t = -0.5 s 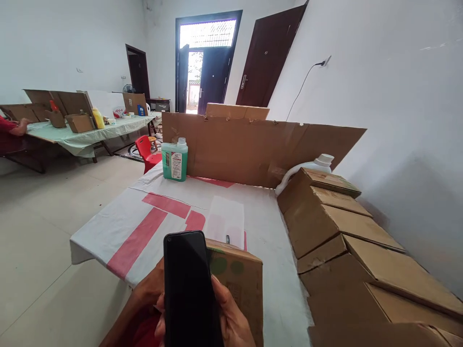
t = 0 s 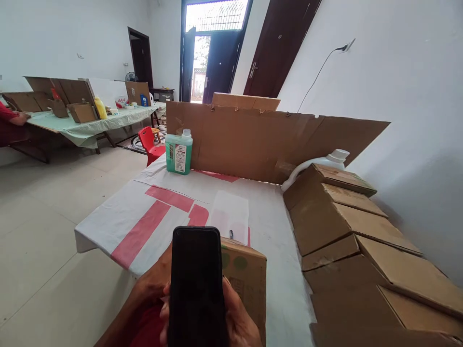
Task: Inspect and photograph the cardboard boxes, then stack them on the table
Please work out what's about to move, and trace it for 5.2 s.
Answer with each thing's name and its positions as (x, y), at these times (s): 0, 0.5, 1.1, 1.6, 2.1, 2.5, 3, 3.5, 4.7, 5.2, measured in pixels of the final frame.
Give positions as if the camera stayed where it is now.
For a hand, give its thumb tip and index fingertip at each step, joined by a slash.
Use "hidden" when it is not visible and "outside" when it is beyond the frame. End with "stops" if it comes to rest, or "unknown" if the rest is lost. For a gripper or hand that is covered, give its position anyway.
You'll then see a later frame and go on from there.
coconut-print cardboard box: hidden (249, 276) (212, 300) (211, 289) (196, 281) (194, 235) (170, 169) (171, 156) (171, 161) (171, 161)
narrow cardboard box with white label: outside outside outside outside outside hidden hidden hidden outside (183, 229)
black smartphone: (197, 287) (212, 290) (263, 284) (261, 284) (263, 288) stops
right hand: (219, 270)/(175, 292) (231, 275)/(191, 289) (277, 274)/(267, 289) (272, 285)/(270, 283) (234, 322)/(229, 287) (217, 257)/(218, 237) (180, 194)/(187, 180) (178, 178)/(185, 168) unknown

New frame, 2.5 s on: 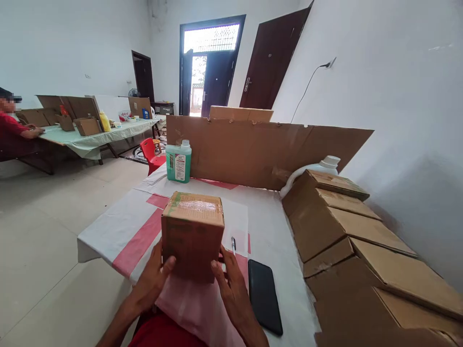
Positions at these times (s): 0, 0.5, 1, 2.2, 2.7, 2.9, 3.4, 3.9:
coconut-print cardboard box: (192, 236) (170, 176) (171, 164) (171, 169) stops
narrow cardboard box with white label: hidden hidden hidden outside (182, 228) (173, 227) (192, 229) (237, 242)
left hand: (171, 253)/(172, 234) (158, 182)/(159, 184) (163, 167)/(163, 175) outside/(338, 324) (167, 233)/(175, 228) (160, 230)/(171, 227) (178, 248)/(178, 233) (203, 238)/(208, 214)
right hand: (215, 260)/(217, 240) (180, 200)/(187, 186) (179, 185)/(185, 176) unknown

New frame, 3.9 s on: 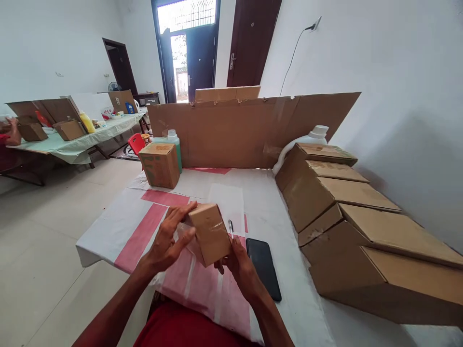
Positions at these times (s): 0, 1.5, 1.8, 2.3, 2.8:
narrow cardboard box with white label: (206, 233) (199, 286) (195, 290) (194, 287) (194, 286)
pen: (231, 228) (228, 233) (274, 231) (230, 237) (252, 210)
left hand: (194, 230)/(197, 204) (202, 248)/(198, 220) (198, 251)/(193, 220) (200, 253)/(194, 219) (195, 250)/(191, 220)
right hand: (233, 236)/(213, 245) (224, 242)/(231, 255) (240, 227)/(238, 231) (197, 236)/(195, 236) (225, 220)/(224, 230)

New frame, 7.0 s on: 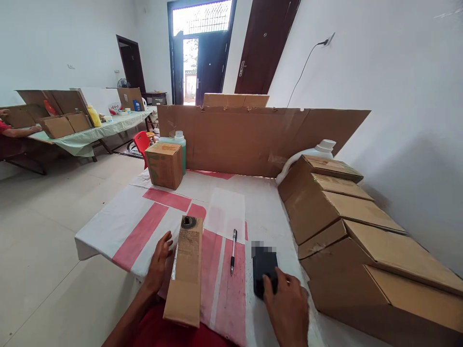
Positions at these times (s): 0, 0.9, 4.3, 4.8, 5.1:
narrow cardboard box with white label: (185, 272) (181, 211) (159, 172) stops
flat brown box with black circle: (387, 304) (387, 304) (183, 218) (190, 216) (189, 219)
left hand: (166, 242)/(171, 232) (178, 229)/(170, 196) (172, 247)/(162, 230) (196, 267)/(187, 238) (195, 251)/(182, 219)
right hand: (261, 276)/(261, 269) (186, 225)/(190, 208) (201, 245)/(205, 232) (219, 232)/(215, 226) (217, 238)/(210, 231)

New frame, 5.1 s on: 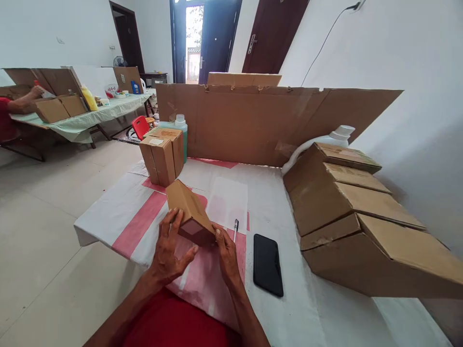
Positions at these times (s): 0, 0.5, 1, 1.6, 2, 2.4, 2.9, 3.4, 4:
flat brown box with black circle: (190, 213) (208, 206) (199, 261) (207, 288) (212, 290) (206, 294) (211, 288) stops
pen: (236, 230) (236, 230) (236, 230) (236, 230) (279, 233) (237, 267) (266, 223) (240, 220) (239, 228)
left hand: (195, 243)/(182, 211) (186, 197)/(186, 182) (190, 233)/(187, 207) (199, 267)/(195, 230) (203, 272)/(200, 233) (206, 278)/(198, 230) (204, 274)/(196, 228) (203, 269)/(194, 229) (205, 269)/(195, 229)
right hand: (219, 230)/(211, 223) (213, 228)/(225, 214) (229, 228)/(215, 230) (236, 249)/(238, 260) (257, 242)/(259, 247) (207, 260)/(207, 263) (238, 220)/(241, 225) (233, 234)/(235, 233) (253, 261)/(275, 264)

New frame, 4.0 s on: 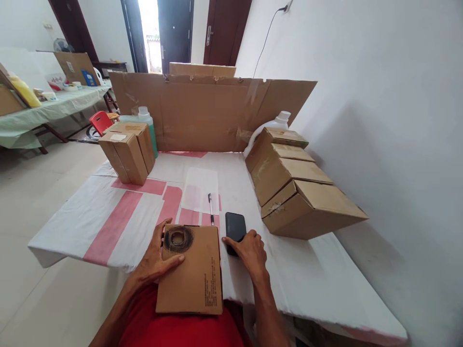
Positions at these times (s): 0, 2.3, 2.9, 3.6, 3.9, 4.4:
flat brown box with black circle: (190, 269) (174, 279) (177, 258) (177, 249) (165, 215) (116, 182)
black smartphone: (235, 231) (185, 250) (235, 229) (234, 239) stops
left hand: (183, 254)/(171, 220) (183, 255)/(172, 222) (166, 236)/(155, 217) (136, 267)/(152, 251) (125, 233)/(139, 217) (95, 191)/(96, 187)
right hand: (226, 237)/(244, 235) (210, 240)/(182, 246) (241, 223)/(242, 230) unknown

